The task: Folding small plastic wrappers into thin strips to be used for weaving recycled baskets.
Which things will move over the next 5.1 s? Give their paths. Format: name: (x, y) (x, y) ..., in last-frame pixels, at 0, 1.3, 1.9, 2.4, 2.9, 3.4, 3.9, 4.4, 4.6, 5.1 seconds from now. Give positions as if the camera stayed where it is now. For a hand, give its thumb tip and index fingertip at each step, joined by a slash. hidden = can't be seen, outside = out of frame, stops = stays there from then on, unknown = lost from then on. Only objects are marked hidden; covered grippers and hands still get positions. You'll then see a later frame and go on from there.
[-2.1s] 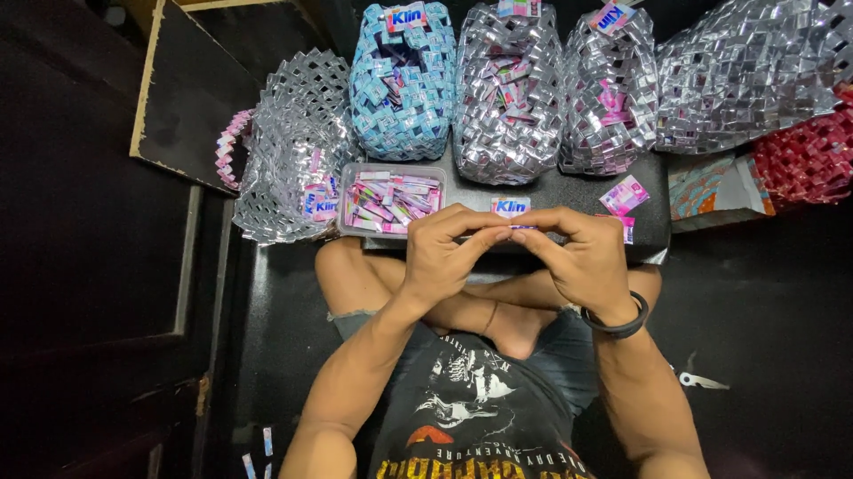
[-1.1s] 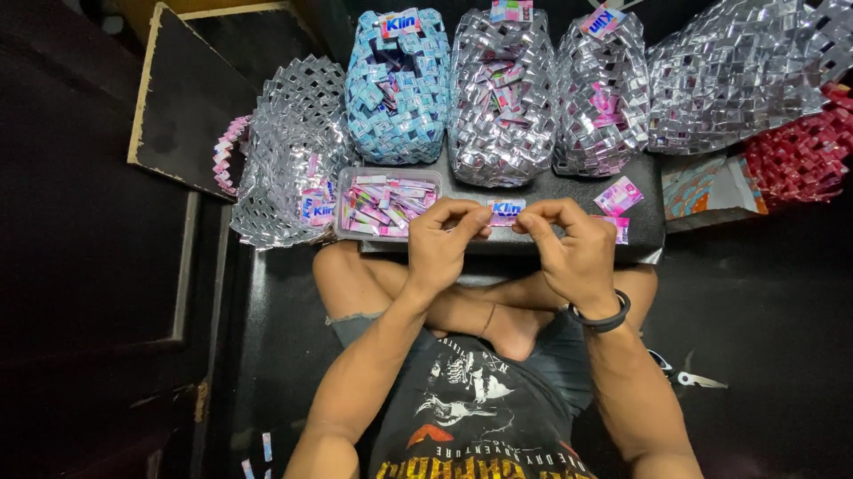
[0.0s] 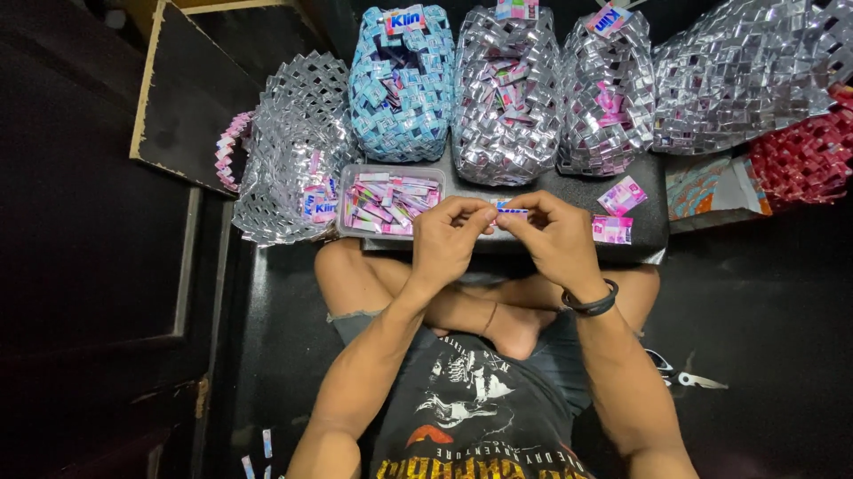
thin folded pink wrapper strip: (494, 221) (476, 161) hidden hidden hidden hidden hidden hidden hidden hidden
Klin plastic wrapper: (508, 208) (508, 208) (508, 208) (508, 208) (519, 208) (527, 210) (531, 206) (528, 204) (523, 207) (541, 219)
left hand: (494, 213)/(492, 211) (429, 190)/(429, 178) (423, 210)/(424, 199) (469, 222)/(471, 216) (508, 243)/(503, 225) (508, 223)/(504, 207) (510, 216)/(500, 218) (500, 212)/(500, 206) (500, 215)/(498, 210) (516, 217)/(523, 202)
right hand: (503, 220)/(505, 211) (487, 165)/(494, 157) (472, 70)/(473, 67) (512, 227)/(517, 202) (514, 231)/(523, 201) (518, 229)/(526, 200) (519, 226)/(530, 196) (538, 219)/(540, 192) (542, 212)/(548, 196) (524, 231)/(529, 232)

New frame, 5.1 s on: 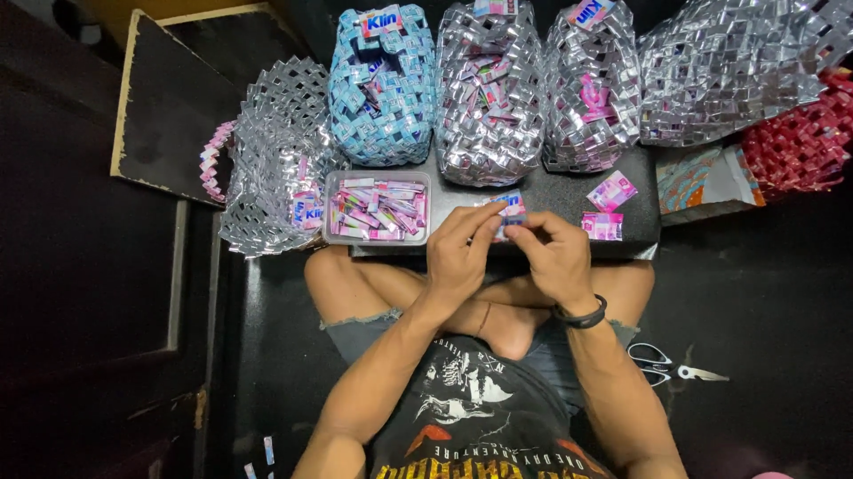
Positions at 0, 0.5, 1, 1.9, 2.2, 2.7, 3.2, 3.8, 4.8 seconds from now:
Klin plastic wrapper: (508, 228) (505, 234) (496, 243) (488, 233) (499, 222) (501, 211) (499, 228) (509, 226) (509, 242)
left hand: (498, 218)/(504, 203) (510, 234)/(504, 215) (494, 224)/(491, 225) (497, 230)/(483, 205) (499, 241)/(475, 208) (504, 232)/(491, 214) (509, 241)/(502, 223) (505, 243)/(495, 231) (501, 245)/(501, 233)
right hand: (509, 231)/(515, 232) (515, 236)/(522, 265) (531, 230)/(519, 245) (490, 247)/(504, 251) (502, 240)/(515, 245) (522, 227)/(517, 236) (499, 237)/(506, 229) (507, 233)/(514, 224) (521, 223)/(531, 254)

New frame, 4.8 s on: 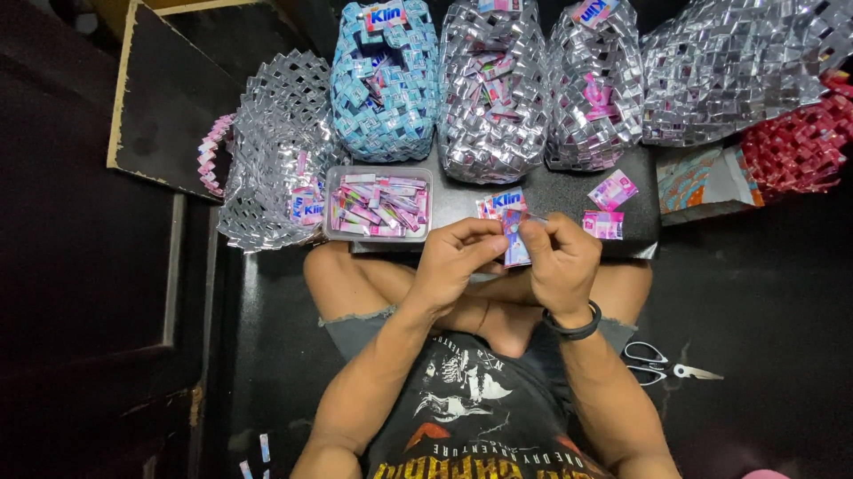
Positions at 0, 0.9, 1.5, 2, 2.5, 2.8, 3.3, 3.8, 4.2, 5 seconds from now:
Klin plastic wrapper: (516, 238) (504, 229) (501, 244) (498, 248) (497, 250) (498, 256) (494, 266) (505, 262) stops
left hand: (503, 242)/(503, 229) (493, 226)/(493, 218) (513, 248)/(503, 221) (504, 248)/(512, 239) (503, 253)/(509, 242) (509, 258)/(516, 240) (511, 266)/(515, 246) stops
right hand: (524, 220)/(534, 251) (506, 239)/(515, 234) (520, 248)/(523, 244) (524, 240)/(518, 237) (517, 243)/(519, 237) (519, 239)/(523, 235) (522, 241)/(527, 236) stops

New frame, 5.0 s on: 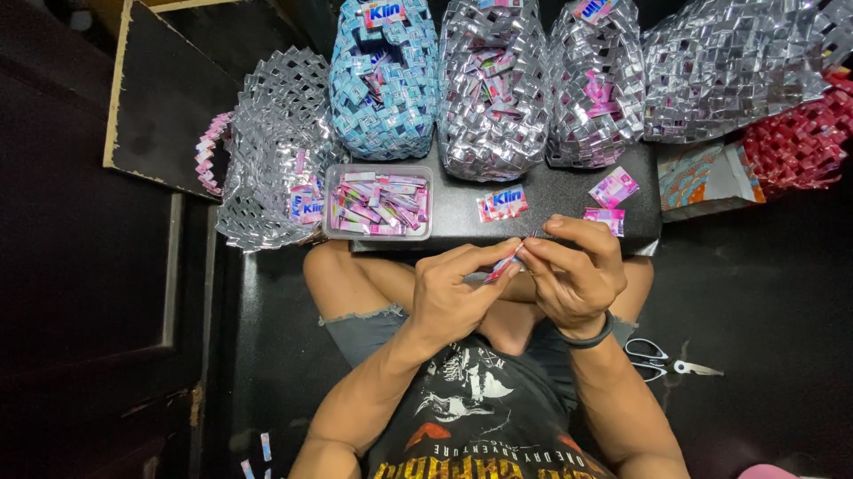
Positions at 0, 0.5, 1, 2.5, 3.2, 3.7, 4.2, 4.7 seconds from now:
Klin plastic wrapper: (504, 265) (503, 266) (504, 265) (505, 265) (505, 265) (505, 267) (503, 270) (489, 255)
left hand: (517, 266)/(516, 245) (515, 268)/(516, 247) (514, 267)/(514, 246) (514, 269)/(515, 249) (513, 269)/(513, 249) (513, 272)/(513, 251) (509, 271)/(515, 254) (502, 250)/(507, 241)

